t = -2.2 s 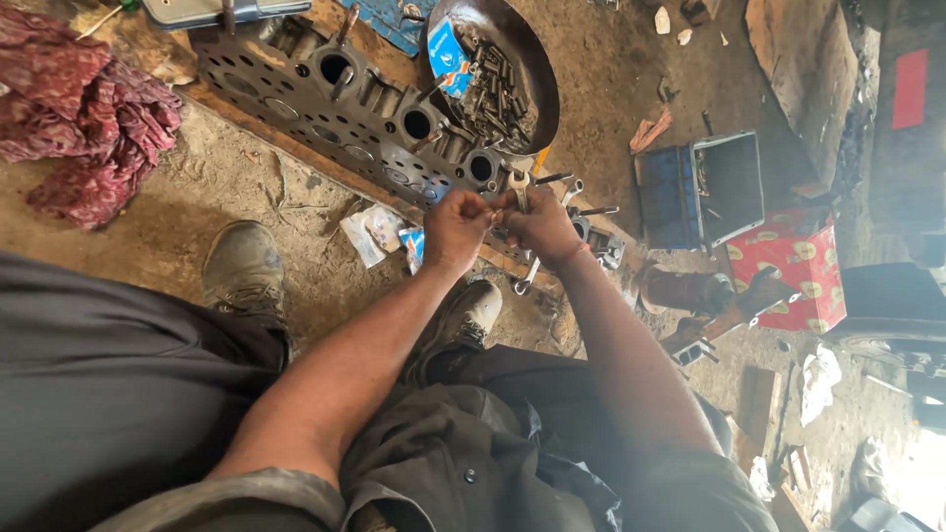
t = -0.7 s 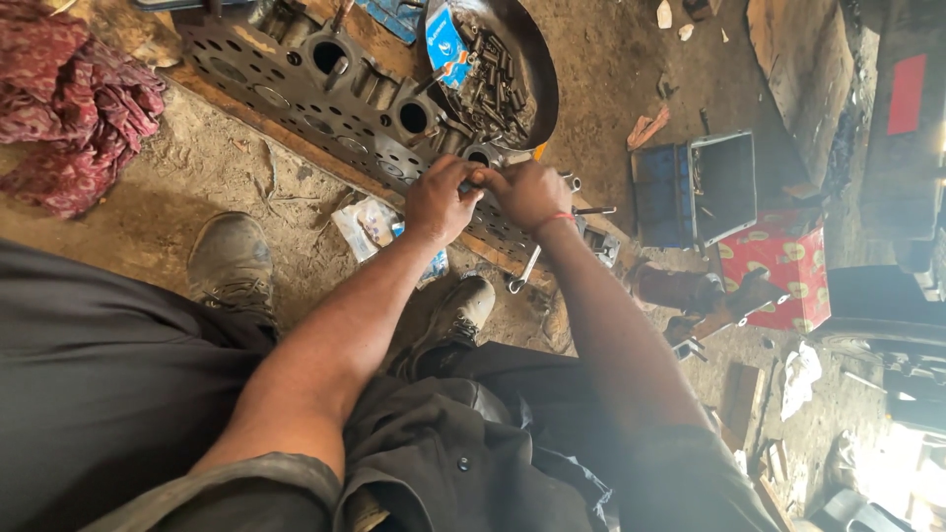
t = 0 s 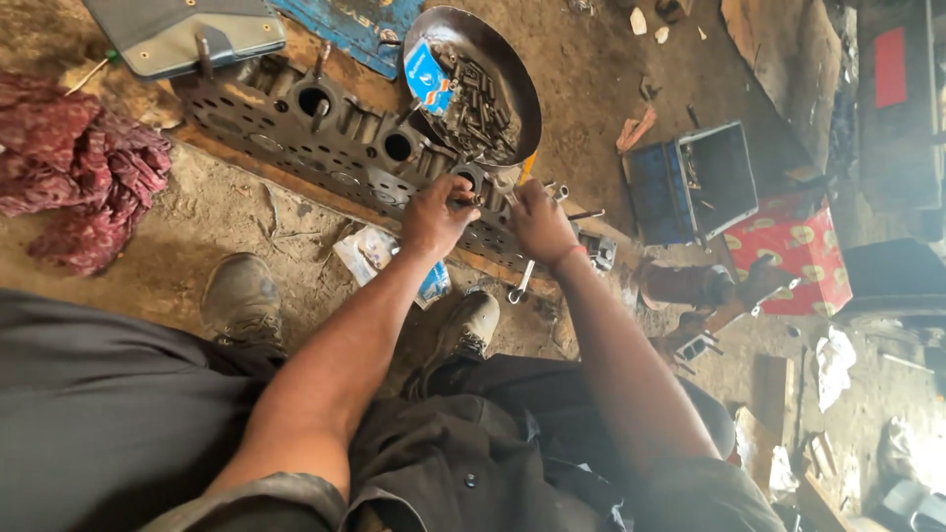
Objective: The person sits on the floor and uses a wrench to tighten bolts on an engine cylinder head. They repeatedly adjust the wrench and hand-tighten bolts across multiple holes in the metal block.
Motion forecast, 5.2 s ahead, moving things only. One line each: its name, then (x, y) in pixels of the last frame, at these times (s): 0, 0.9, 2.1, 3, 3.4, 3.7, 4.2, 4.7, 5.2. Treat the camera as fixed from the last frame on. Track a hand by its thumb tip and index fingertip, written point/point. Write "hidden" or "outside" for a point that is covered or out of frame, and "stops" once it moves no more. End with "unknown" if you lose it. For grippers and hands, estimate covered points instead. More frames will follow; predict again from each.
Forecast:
short open-end wrench: (511, 201) (500, 232) (485, 228) (485, 230) (475, 240) (481, 236) (448, 256) (487, 238) (490, 230)
threaded stud with nuts: (461, 202) (482, 208) (479, 216) (479, 219) hidden hidden hidden hidden hidden
left hand: (478, 213)/(466, 188) (474, 215)/(478, 187) (473, 212)/(491, 209) (477, 213)/(488, 213) (489, 223)/(487, 212) (483, 215)/(483, 212) stops
right hand: (510, 199)/(514, 200) (497, 222)/(491, 234) (488, 234)/(484, 222) (493, 232)/(489, 230) (485, 243)/(477, 231) (494, 241)/(482, 231) (454, 263)/(443, 254) (492, 242)/(495, 245) (495, 241)/(495, 228)

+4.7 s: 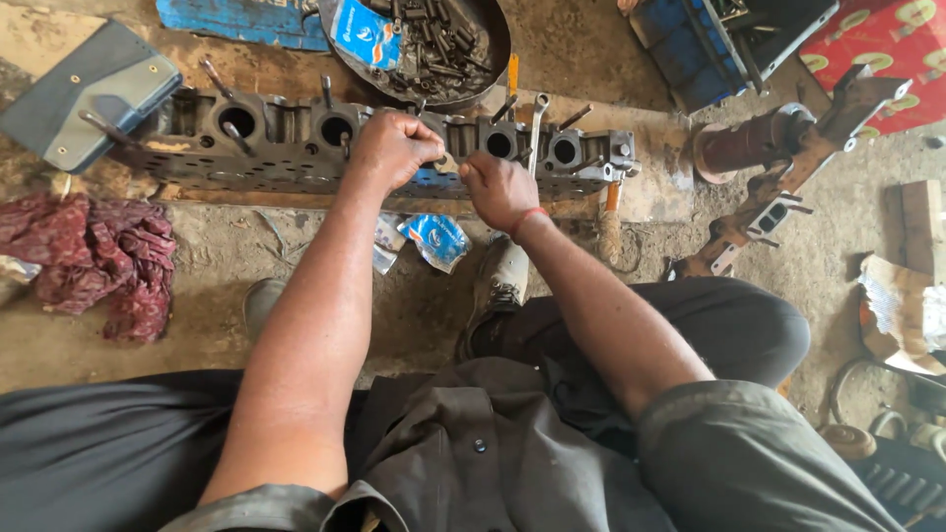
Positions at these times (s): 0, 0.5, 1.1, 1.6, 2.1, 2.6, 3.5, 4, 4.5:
short open-end wrench: (458, 170) (452, 161) (450, 159) (450, 200) (486, 154) (432, 142) (478, 120) (485, 145) (474, 179)
left hand: (440, 151)/(436, 145) (439, 149)/(436, 142) (441, 147)/(438, 136) (441, 147)/(440, 140) (430, 137)/(440, 134) (428, 168)/(414, 141) (458, 161)/(426, 148) (435, 154)/(430, 155) (439, 157)/(445, 141)
right hand: (465, 173)/(471, 174) (463, 170)/(456, 156) (455, 168)/(458, 155) (439, 167)/(437, 170) (452, 173)/(469, 161) (432, 150)/(444, 140) (467, 140)/(473, 128) (469, 167)/(475, 155) (468, 169)/(466, 181)

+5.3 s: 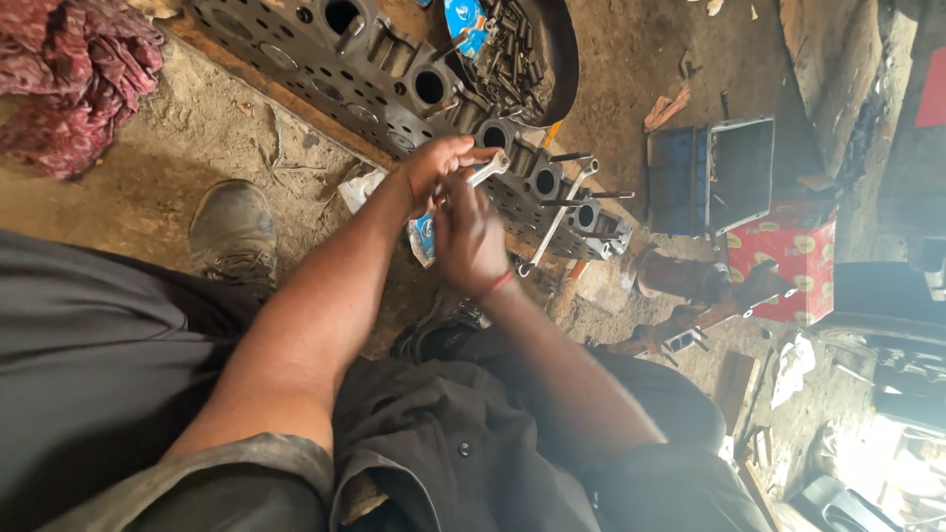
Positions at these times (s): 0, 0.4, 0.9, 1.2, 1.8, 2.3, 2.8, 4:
short open-end wrench: (476, 177) (523, 121) (541, 168) (509, 202) (481, 190) (617, 89) (542, 199) (463, 206)
left hand: (466, 141)/(493, 155) (493, 167)/(508, 150) (501, 160)/(513, 157) (497, 157)/(512, 160) (483, 137)/(498, 158) (492, 138)/(503, 156) (481, 189)/(486, 176) (481, 177)/(469, 177)
right hand: (441, 214)/(447, 180) (522, 79)/(538, 76) (537, 171)/(560, 167) (507, 214)/(511, 219) (455, 222)/(455, 206) (589, 76)/(589, 86) (566, 220)/(555, 206) (422, 201)/(421, 185)

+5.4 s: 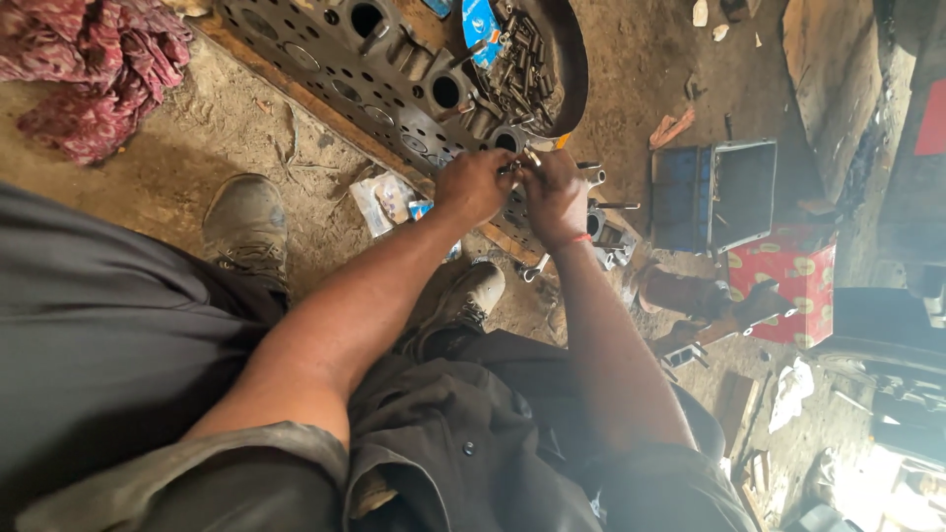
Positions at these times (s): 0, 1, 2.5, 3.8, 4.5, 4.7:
short open-end wrench: (535, 161) (549, 142) (530, 198) (505, 213) (527, 222) (526, 223)
left hand: (514, 176)/(512, 158) (509, 175)/(516, 160) (522, 154)/(515, 168) (513, 164)/(511, 178) (519, 180)/(514, 162) (512, 179)/(519, 170)
right hand: (524, 171)/(527, 160) (534, 154)/(532, 141) (533, 190)/(528, 198) (509, 195)/(506, 192) (531, 206)/(524, 199) (528, 208)/(520, 203)

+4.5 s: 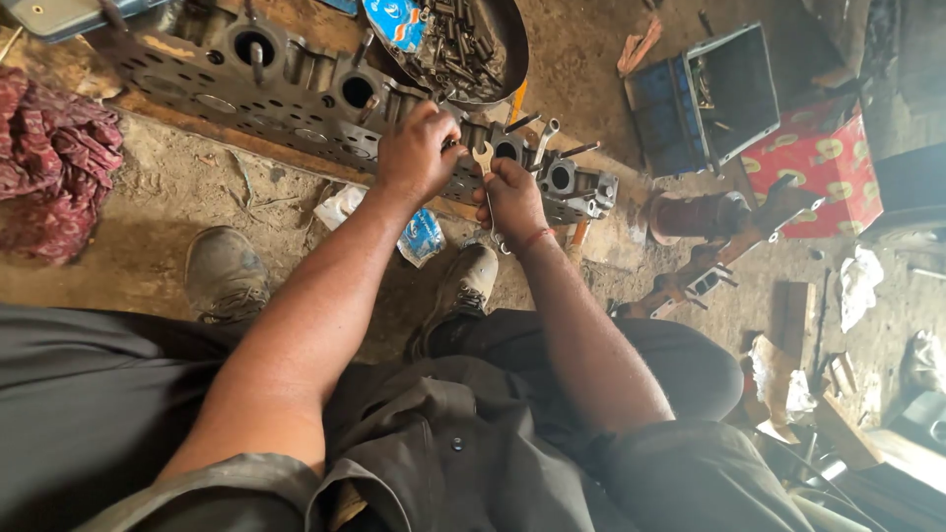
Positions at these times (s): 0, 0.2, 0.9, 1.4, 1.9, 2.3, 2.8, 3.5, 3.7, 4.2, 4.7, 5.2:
short open-end wrench: (489, 192) (488, 194) (479, 195) (441, 195) (431, 170) (465, 168) (436, 190) (461, 145) (445, 147) (418, 186) (458, 148) (437, 161)
left hand: (466, 153)/(454, 137) (459, 154)/(462, 143) (460, 155)/(460, 143) (461, 139)/(467, 139) (477, 140)/(466, 133) (470, 140)/(460, 137) (450, 133)/(441, 132) (445, 131)/(434, 129) (446, 129)/(435, 127) (447, 128)/(436, 129) (444, 130)/(435, 130) (457, 142)/(442, 121)
right hand: (487, 175)/(480, 171) (486, 179)/(477, 176) (479, 184)/(469, 180) (441, 182)/(433, 178) (441, 151)/(437, 152) (473, 172)/(461, 171) (434, 176)/(425, 170) (466, 147)/(464, 146) (451, 149)/(447, 156) (420, 174)/(403, 178) (459, 149)/(452, 166) (421, 149)/(407, 145)

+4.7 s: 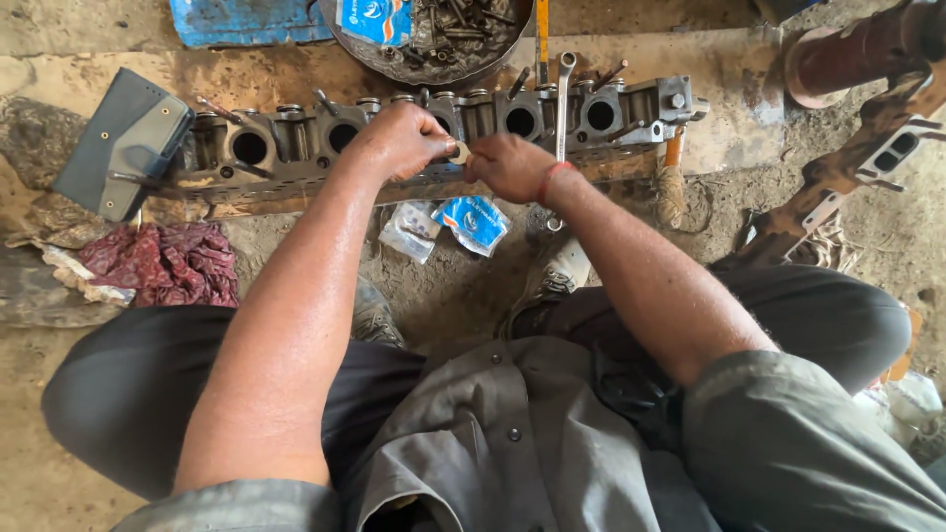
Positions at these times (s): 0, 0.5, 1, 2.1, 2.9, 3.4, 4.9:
short open-end wrench: (473, 158) (458, 180) (443, 201) (474, 164) (468, 202) (476, 166) (481, 178)
right hand: (473, 160)/(476, 176) (440, 173)/(427, 173) (444, 188)/(435, 189) (484, 174)/(482, 165) (468, 196)/(455, 199) (487, 171)/(474, 161) (494, 179)/(486, 185)

